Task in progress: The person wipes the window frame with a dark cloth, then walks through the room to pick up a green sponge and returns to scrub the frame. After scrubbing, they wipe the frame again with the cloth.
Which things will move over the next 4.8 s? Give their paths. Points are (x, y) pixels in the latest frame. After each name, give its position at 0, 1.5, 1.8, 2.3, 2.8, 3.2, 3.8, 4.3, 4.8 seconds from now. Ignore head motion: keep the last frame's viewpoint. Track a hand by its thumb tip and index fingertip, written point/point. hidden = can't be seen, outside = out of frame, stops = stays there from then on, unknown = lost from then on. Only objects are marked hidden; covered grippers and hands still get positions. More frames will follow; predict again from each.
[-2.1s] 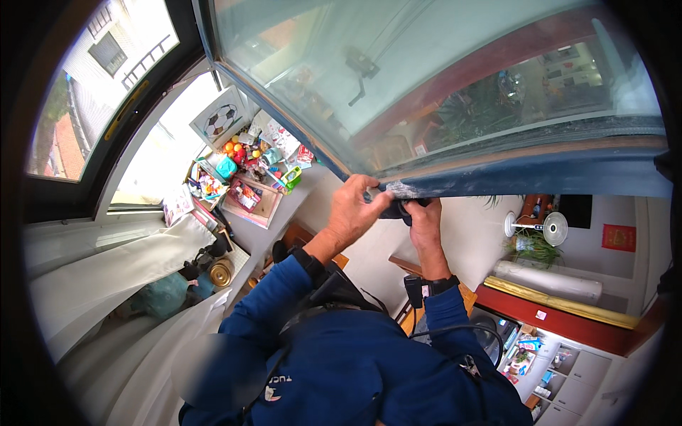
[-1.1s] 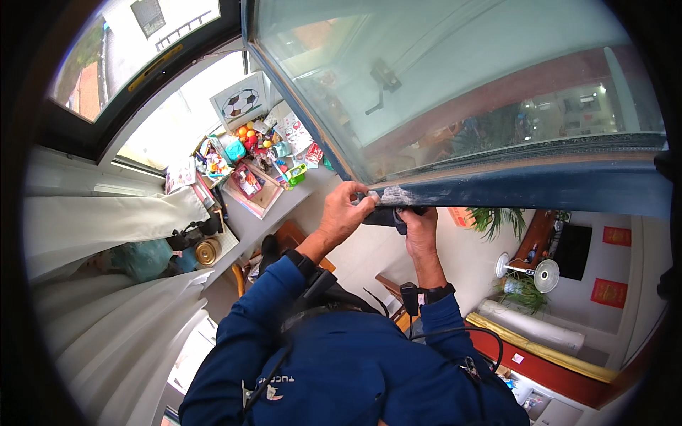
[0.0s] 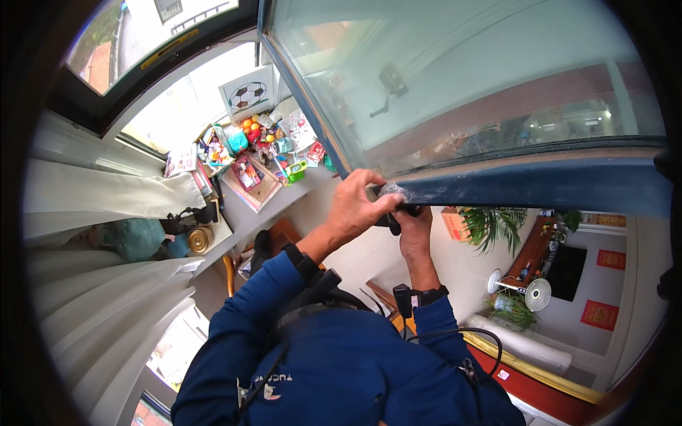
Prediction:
dark grey cloth: (394, 218) (382, 218) (372, 223) (350, 177) (357, 199) (342, 192) (376, 191) (389, 203) (376, 180)
left hand: (391, 199)/(379, 182) (372, 222)/(364, 198) (366, 235)/(367, 217) (378, 210)/(385, 187) (369, 202)/(377, 185) (364, 202)/(378, 181) (372, 201)/(380, 183) (389, 208)/(397, 187) (400, 210)/(407, 186)
right hand: (393, 206)/(401, 190) (385, 214)/(396, 193) (379, 228)/(390, 196) (449, 210)/(450, 187) (448, 201)/(452, 182) (449, 199)/(455, 179) (449, 195)/(456, 175) (447, 203)/(444, 186) (449, 193)/(439, 180)

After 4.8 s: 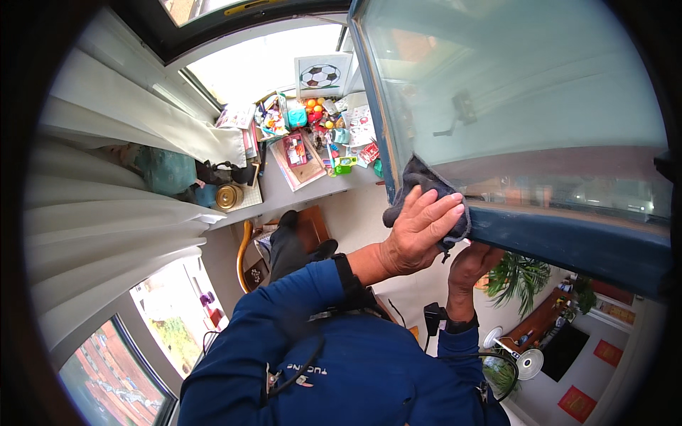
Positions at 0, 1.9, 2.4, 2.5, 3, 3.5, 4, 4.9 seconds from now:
dark grey cloth: (426, 192) (417, 228) (403, 222) (411, 212) (405, 200) (416, 206) (418, 212) (423, 223)
left hand: (439, 231)/(456, 208) (435, 230)/(441, 221) (404, 217)/(407, 207) (405, 206)/(413, 198) (398, 197)/(405, 195) (415, 207)/(427, 209) (414, 208)/(424, 208) (413, 208)/(427, 215)

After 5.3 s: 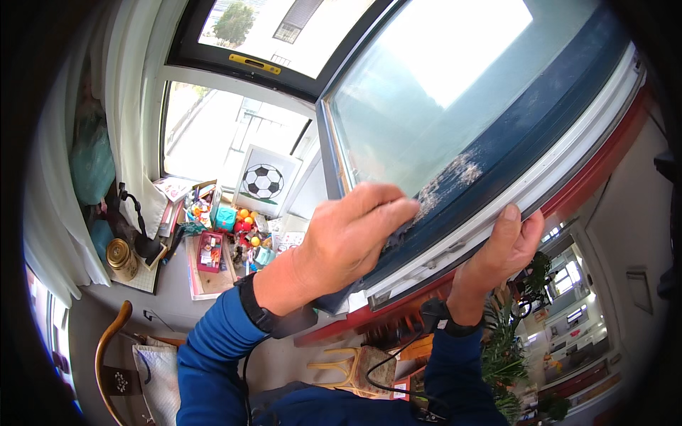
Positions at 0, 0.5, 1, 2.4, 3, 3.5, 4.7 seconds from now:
dark grey cloth: (392, 241) (322, 277) (306, 333) (245, 354) (218, 333) (200, 317) hidden
left hand: (381, 218)/(410, 203) (309, 246)/(328, 232) (281, 302)/(285, 295) (231, 336)/(241, 334) (206, 318)/(213, 317) (194, 301)/(200, 303) (184, 265)/(189, 266)
right hand: (513, 207)/(514, 196) (501, 213)/(506, 201) (310, 351)/(309, 329) (334, 373)/(331, 358) (349, 380)/(348, 372) stops

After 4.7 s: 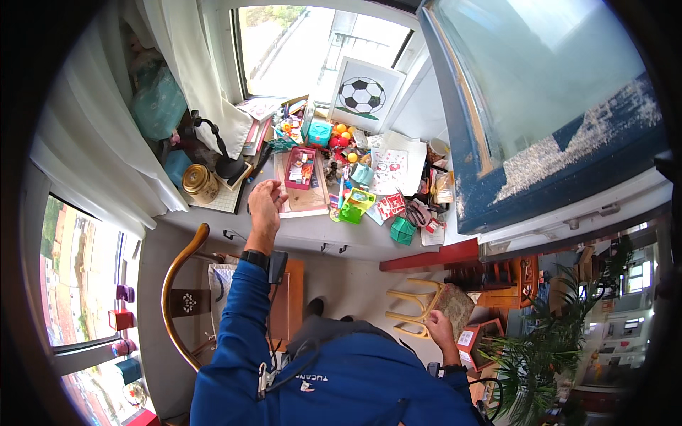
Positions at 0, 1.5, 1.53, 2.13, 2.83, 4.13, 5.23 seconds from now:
left hand: (269, 183)/(274, 184) (333, 255)/(336, 255) (345, 257)/(347, 258) (431, 307)/(430, 308) (462, 392)/(458, 391) outside outside
right hand: (426, 322)/(430, 313) (399, 309)/(403, 302) (401, 320)/(404, 315) (392, 372)/(395, 369) (365, 401)/(364, 403) outside outside

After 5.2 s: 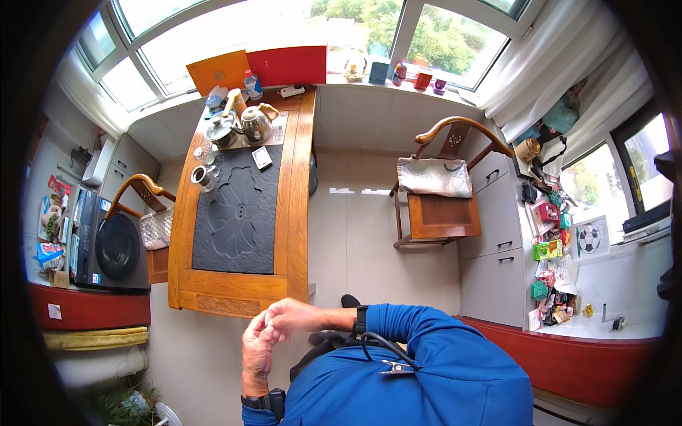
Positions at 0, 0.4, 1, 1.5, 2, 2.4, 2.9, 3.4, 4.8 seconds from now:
left hand: (268, 325)/(271, 313) (253, 329)/(259, 329) (252, 354)/(258, 352) (231, 376)/(235, 373) (238, 409)/(231, 410) outside/(237, 423) outside outside outside
right hand: (269, 322)/(271, 328) (328, 286)/(328, 290) (312, 275)/(309, 275) (261, 301)/(260, 302) (213, 320)/(216, 320) (167, 350)/(168, 351) (165, 372)/(163, 369) (163, 404)/(164, 405) (177, 414)/(178, 415)

